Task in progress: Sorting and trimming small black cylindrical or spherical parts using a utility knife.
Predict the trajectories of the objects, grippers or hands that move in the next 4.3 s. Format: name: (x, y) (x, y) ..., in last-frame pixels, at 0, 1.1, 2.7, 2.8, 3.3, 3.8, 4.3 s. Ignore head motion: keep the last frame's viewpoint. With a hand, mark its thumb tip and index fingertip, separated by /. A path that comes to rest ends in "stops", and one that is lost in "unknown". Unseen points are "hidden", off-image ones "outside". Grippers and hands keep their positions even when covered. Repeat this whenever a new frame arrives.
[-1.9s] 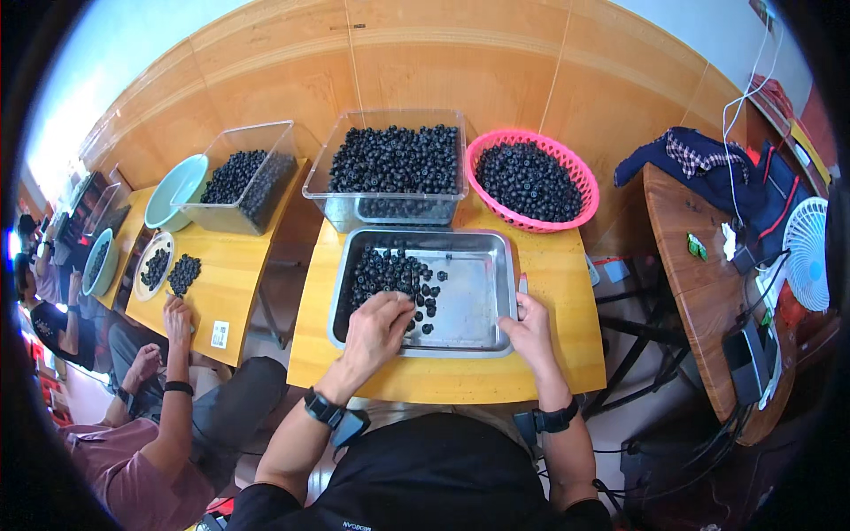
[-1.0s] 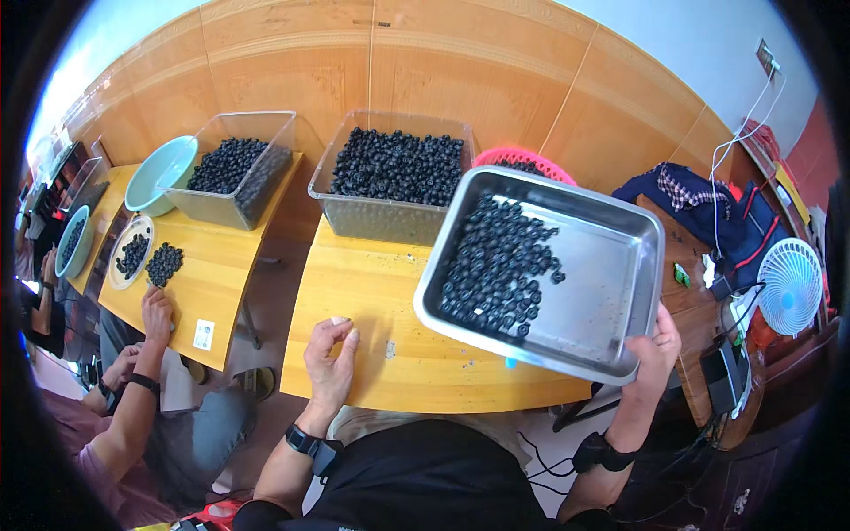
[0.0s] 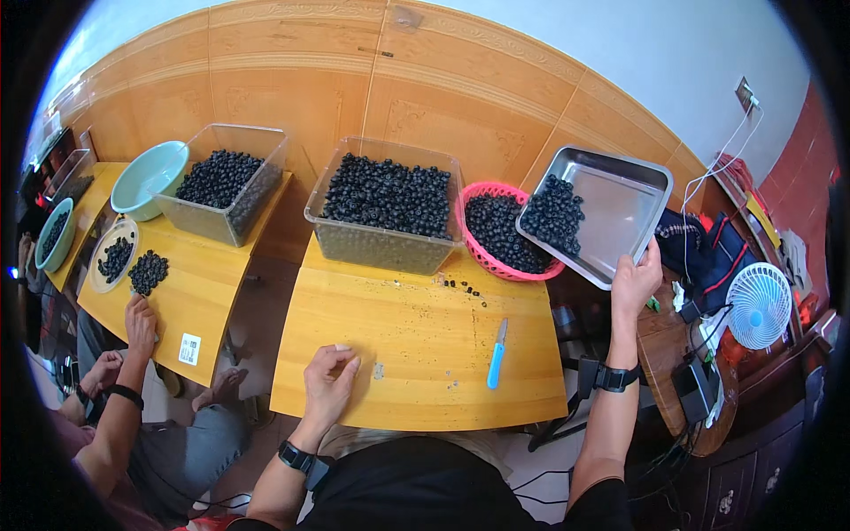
stainless steel tray: (595, 216) (589, 207) (597, 201) (599, 202) (614, 206) (563, 247) (411, 357)
left hand: (356, 362)/(353, 356) (352, 363)/(350, 358) (351, 363)/(350, 358) (351, 363)/(350, 358) (352, 362)/(350, 358) (343, 358)/(344, 355) (301, 343)/(321, 340)
right hand: (630, 256)/(645, 228) (620, 248)/(633, 219) (624, 254)/(637, 227) (625, 255)/(638, 228) (637, 268)/(653, 240) (632, 316)/(641, 283) (494, 372)/(487, 342)

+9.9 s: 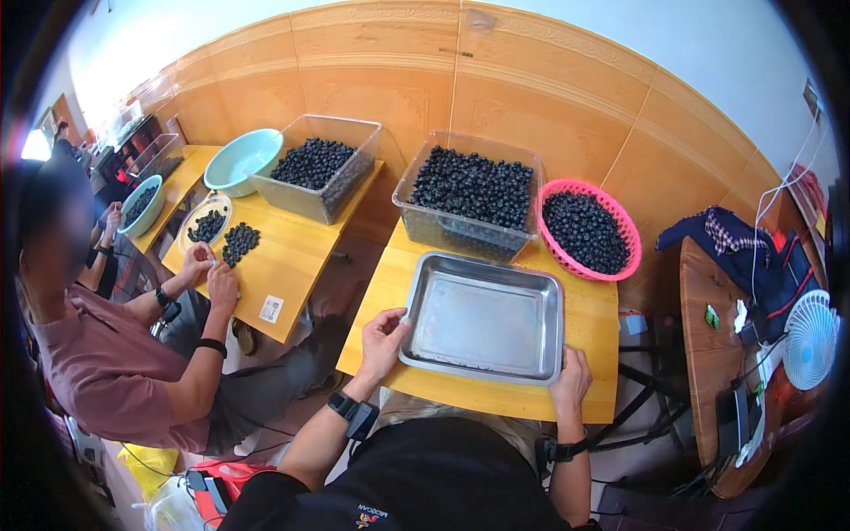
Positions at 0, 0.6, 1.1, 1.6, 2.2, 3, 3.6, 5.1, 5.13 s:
handful of small black pieces: hidden hidden hidden hidden hidden (459, 200) (479, 190) (451, 303) (451, 303)
left hand: (408, 322)/(406, 311) (407, 321)/(404, 309) (409, 322)/(404, 308) (394, 307)/(392, 295) (398, 309)/(397, 300) stops
right hand: (555, 362)/(564, 347) (557, 360)/(564, 347) (556, 360)/(562, 349) (581, 297)/(586, 291) (435, 213)/(435, 187) (452, 215)/(454, 204) (466, 200)/(470, 199) (473, 205)/(479, 199) (478, 197)/(484, 191)

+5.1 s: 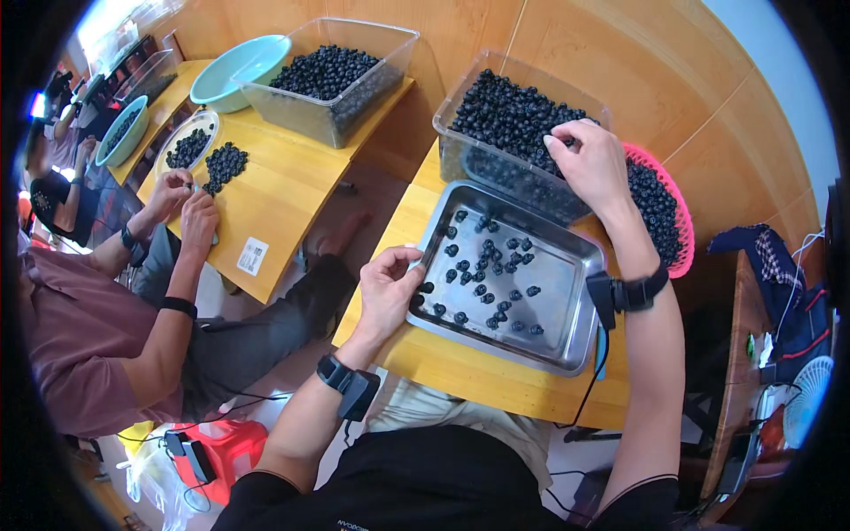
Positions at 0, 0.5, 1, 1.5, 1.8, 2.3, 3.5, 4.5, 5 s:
handful of small black pieces: hidden hidden (527, 156) (544, 140) (568, 138) (500, 247) hidden hidden hidden
left hand: (421, 268)/(420, 257) (421, 268)/(420, 259) (421, 268)/(420, 258) (422, 267)/(422, 258) (420, 268)/(420, 258) (423, 266)/(423, 256) (423, 263)/(424, 252) (412, 264)/(415, 246) (485, 345)/(488, 321)
right hand: (550, 143)/(557, 136) (507, 185)/(505, 149) (519, 176)/(516, 153) (530, 154)/(530, 143) (550, 145)/(548, 131) (493, 266)/(489, 240) (590, 346)/(598, 340) stops

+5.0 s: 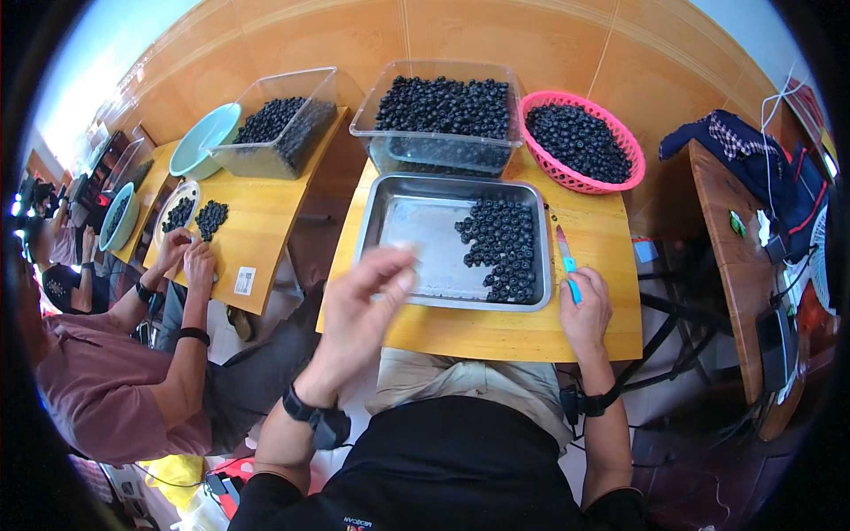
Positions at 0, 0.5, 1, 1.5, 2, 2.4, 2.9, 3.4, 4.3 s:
blue-handled knife: (568, 264) (568, 264) (568, 264) (568, 264) (568, 264) (568, 264) (568, 264) (568, 264) (592, 267)
small round black piece: hidden hidden hidden hidden hidden hidden (461, 227) (462, 234) (473, 248)
left hand: (409, 278)/(412, 261) outside outside outside (466, 252)/(456, 257) (451, 231)/(449, 218) (457, 230)/(452, 224) (455, 243)/(453, 234) (466, 249)/(470, 243)
right hand: (567, 286)/(573, 276) (568, 285)/(573, 275) (569, 285)/(574, 275) (567, 284)/(571, 273) (565, 285)/(570, 276) (565, 284)/(570, 276) (564, 283)/(569, 276) (561, 280)/(569, 273) (591, 283)/(597, 278)

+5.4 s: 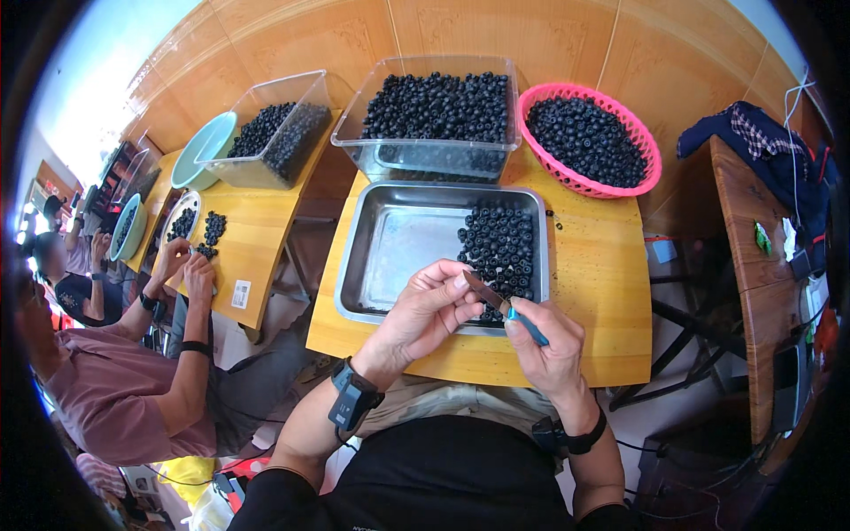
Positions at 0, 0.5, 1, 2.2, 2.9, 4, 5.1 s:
blue-handled knife: (506, 309) (533, 286) (511, 300) (590, 293) (566, 303) (504, 321) (509, 299)
small round black piece: (470, 283) (466, 298) (471, 298) hidden (394, 265) stops
small round black piece: hidden hidden hidden hidden (471, 279) (483, 296) (487, 322)
left hand: (457, 278)/(465, 271) (453, 293)/(457, 288) (457, 296)/(463, 292) (437, 275)/(436, 262) (467, 288)/(467, 276) (470, 296)/(483, 282) (476, 318)/(489, 311)
right hand: (508, 322)/(515, 301) (533, 302)/(538, 284) (504, 318)/(510, 289) (574, 309)/(579, 295) (553, 318)/(558, 303) (500, 335)/(512, 311) (497, 319)/(503, 300)

